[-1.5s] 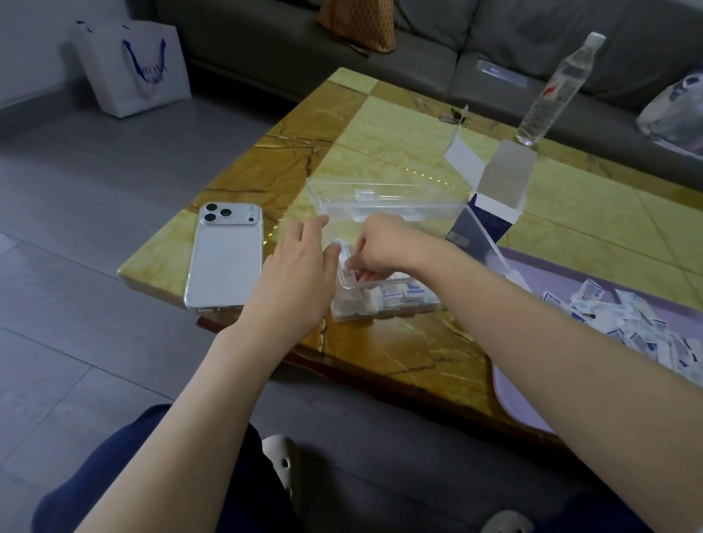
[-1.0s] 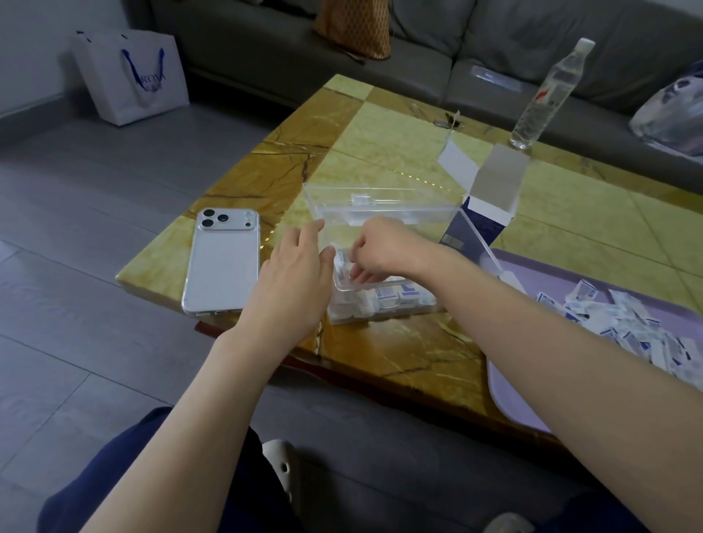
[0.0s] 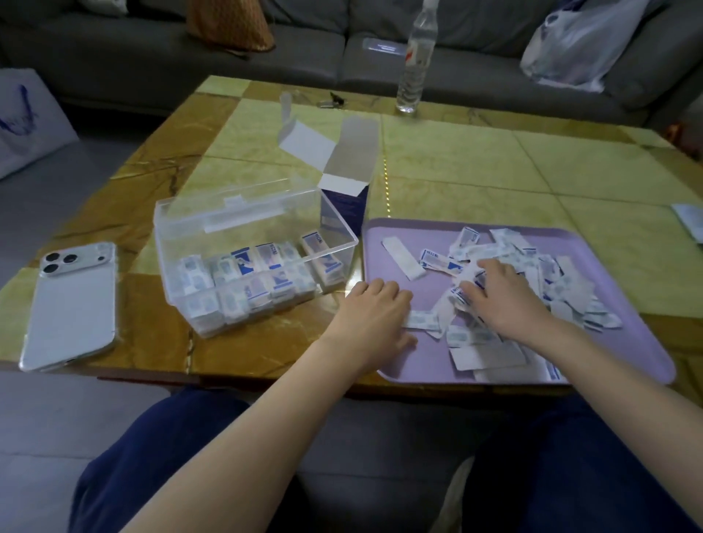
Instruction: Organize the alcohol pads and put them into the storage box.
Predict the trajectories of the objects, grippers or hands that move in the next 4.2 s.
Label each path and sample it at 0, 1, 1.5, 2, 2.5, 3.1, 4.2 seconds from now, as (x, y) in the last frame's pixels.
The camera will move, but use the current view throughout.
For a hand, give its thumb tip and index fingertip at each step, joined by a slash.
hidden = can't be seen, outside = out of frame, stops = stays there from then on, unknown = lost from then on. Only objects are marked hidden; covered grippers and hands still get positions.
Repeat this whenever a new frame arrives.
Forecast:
stack of blue-and-white alcohol pads: hidden (448, 283) (452, 279) (449, 256) (432, 246) (419, 261) (415, 272)
left hand: (420, 329)/(410, 287) (442, 295)/(434, 280) (426, 279)/(421, 287) (439, 252)/(433, 268) (412, 237)/(419, 246) (399, 262)/(400, 257) (395, 277)/(399, 264)
right hand: (462, 282)/(478, 262) (443, 306)/(456, 260) (455, 308)/(492, 293) (441, 262)/(443, 250) (433, 267)/(448, 240) (450, 265)/(420, 235) (435, 282)/(412, 257)

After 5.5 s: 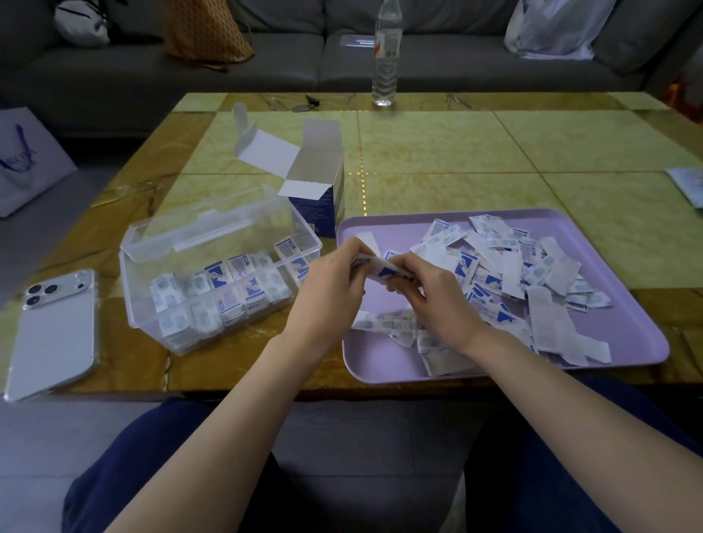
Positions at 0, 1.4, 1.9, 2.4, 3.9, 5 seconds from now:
stack of blue-and-white alcohol pads: (381, 267) (199, 245) (199, 285) (192, 297) (198, 297) (198, 297)
left hand: (364, 259)/(373, 261) (137, 274)/(125, 241) (139, 277)/(127, 253) (136, 277)/(125, 251) (137, 272)/(110, 233) (392, 303)/(376, 249)
right hand: (390, 278)/(380, 270) (197, 244)/(215, 254) (192, 290)/(221, 279) (208, 271)/(209, 286) (194, 247)/(196, 232) (403, 285)/(407, 233)

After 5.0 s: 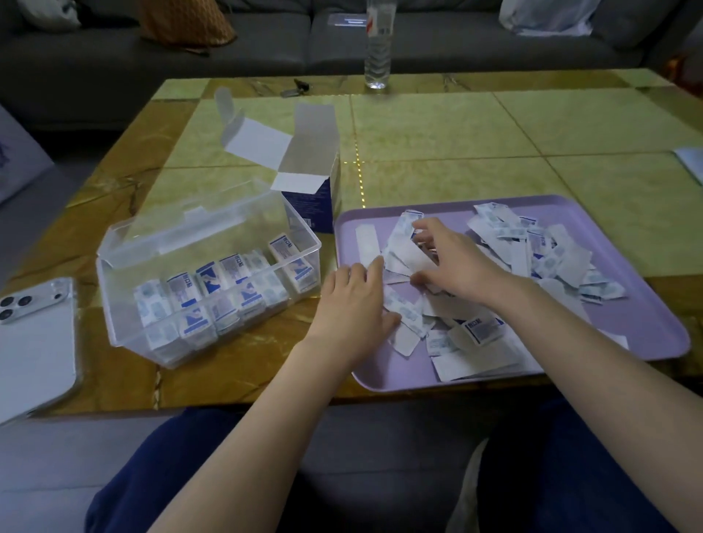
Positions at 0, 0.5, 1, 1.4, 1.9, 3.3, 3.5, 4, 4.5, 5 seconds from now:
stack of blue-and-white alcohol pads: (410, 248) (405, 239) (396, 252) (385, 249) (393, 271) (389, 272) (391, 274) (392, 271) (368, 254) (260, 240)
left hand: (398, 303)/(380, 245) (405, 262)/(383, 228) (399, 232)/(393, 250) (380, 255)/(380, 236) (379, 278)/(388, 262) (378, 287)/(371, 281) (374, 275)/(378, 268) (367, 276)/(375, 262) (353, 240)/(355, 241) (237, 224)/(240, 222)
right hand: (409, 282)/(411, 225) (420, 248)/(413, 228) (401, 252)/(397, 248) (383, 276)/(379, 244) (410, 276)/(398, 264) (403, 283)/(377, 257) (403, 268)/(389, 263) (413, 261)/(391, 259) (383, 278)/(374, 263) (268, 253)/(264, 255)

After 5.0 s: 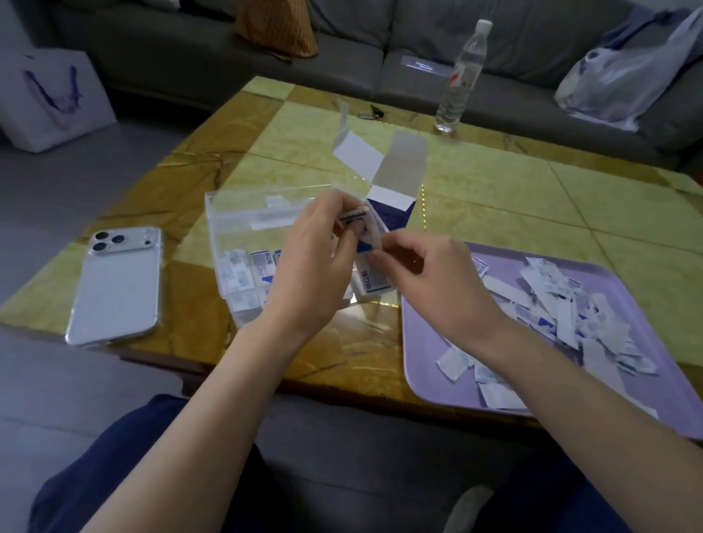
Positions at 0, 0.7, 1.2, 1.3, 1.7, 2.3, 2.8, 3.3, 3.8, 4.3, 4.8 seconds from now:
stack of blue-and-white alcohol pads: (364, 238) (296, 254) (294, 269) (295, 269) (295, 269) (312, 272) stops
stack of white alcohol pads: hidden hidden hidden hidden hidden (433, 274) (433, 274) (442, 287) (451, 263) (461, 255) (461, 256)
left hand: (357, 220)/(366, 219) (223, 242)/(208, 213) (227, 245)/(206, 209) (228, 246)/(208, 210) (231, 246)/(210, 211) (376, 282)/(393, 267) (436, 306)/(432, 270) (431, 294)/(426, 272) (454, 275)/(442, 242) (445, 265)/(435, 247) (457, 264)/(449, 237)
right hand: (372, 251)/(365, 252) (293, 260)/(305, 267) (284, 254)/(306, 270) (286, 248)/(307, 267) (292, 256)/(296, 270) (447, 240)/(448, 233) (450, 288)/(458, 255) (436, 283)/(462, 255) (441, 263)/(447, 275) (473, 253)/(484, 284) (474, 274)/(465, 273)

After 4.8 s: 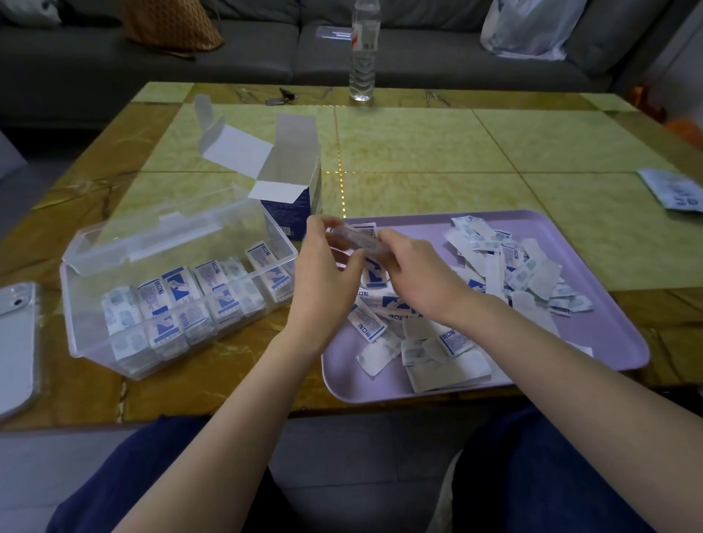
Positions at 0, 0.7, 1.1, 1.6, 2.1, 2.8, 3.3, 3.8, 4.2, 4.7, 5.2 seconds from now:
stack of white alcohol pads: (361, 240) (379, 277) (383, 281) (384, 270) (382, 280) (381, 286) (375, 278) (332, 283) (277, 297) (201, 245) (212, 280)
left hand: (361, 248)/(344, 222) (352, 272)/(357, 264) (352, 276)/(357, 267) (363, 272)/(364, 267) (360, 289)/(369, 272) (359, 284)/(363, 273) (356, 277)/(356, 274) (314, 270)/(328, 274) (261, 269)/(267, 272) (89, 282)/(83, 251) (84, 300)/(55, 267)
right hand: (386, 254)/(374, 256) (392, 269)/(378, 261) (386, 267)/(386, 266) (403, 278)/(380, 252) (397, 286)/(373, 266) (391, 276)/(368, 273) (386, 272)/(376, 263) (350, 284)/(347, 275) (284, 277)/(272, 273) (216, 238)/(234, 241) (220, 269)/(235, 269)

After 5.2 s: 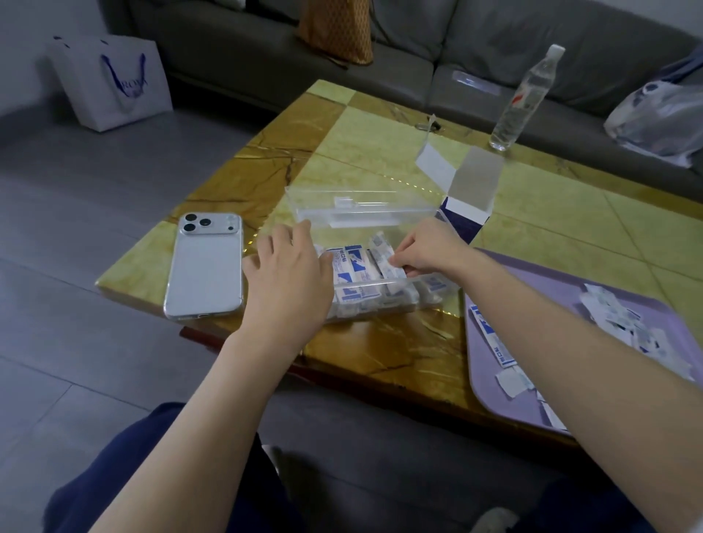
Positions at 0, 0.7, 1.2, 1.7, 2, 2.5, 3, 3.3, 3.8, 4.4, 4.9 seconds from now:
loose bunch of alcohol pads: hidden hidden hidden hidden hidden (567, 295) (539, 296) (536, 294) (546, 257) (542, 262) (539, 268)
left hand: (323, 247)/(302, 213) (327, 244)/(307, 213) (336, 239)/(318, 201) (471, 302)/(491, 286) (521, 323)/(515, 292) (533, 329)/(519, 319) (532, 325)/(520, 310) (532, 312)/(523, 304) (530, 271)/(518, 238) (540, 282)/(537, 283) (543, 288)/(528, 287)
right hand: (395, 257)/(400, 261) (394, 256)/(393, 267) (399, 238)/(399, 254) (530, 271)/(523, 255) (575, 309)/(599, 309) (552, 309)/(547, 288) (535, 317)/(550, 288) (531, 308)/(539, 310) (538, 269)/(546, 283) (547, 265)/(558, 288) (539, 290)/(532, 263)

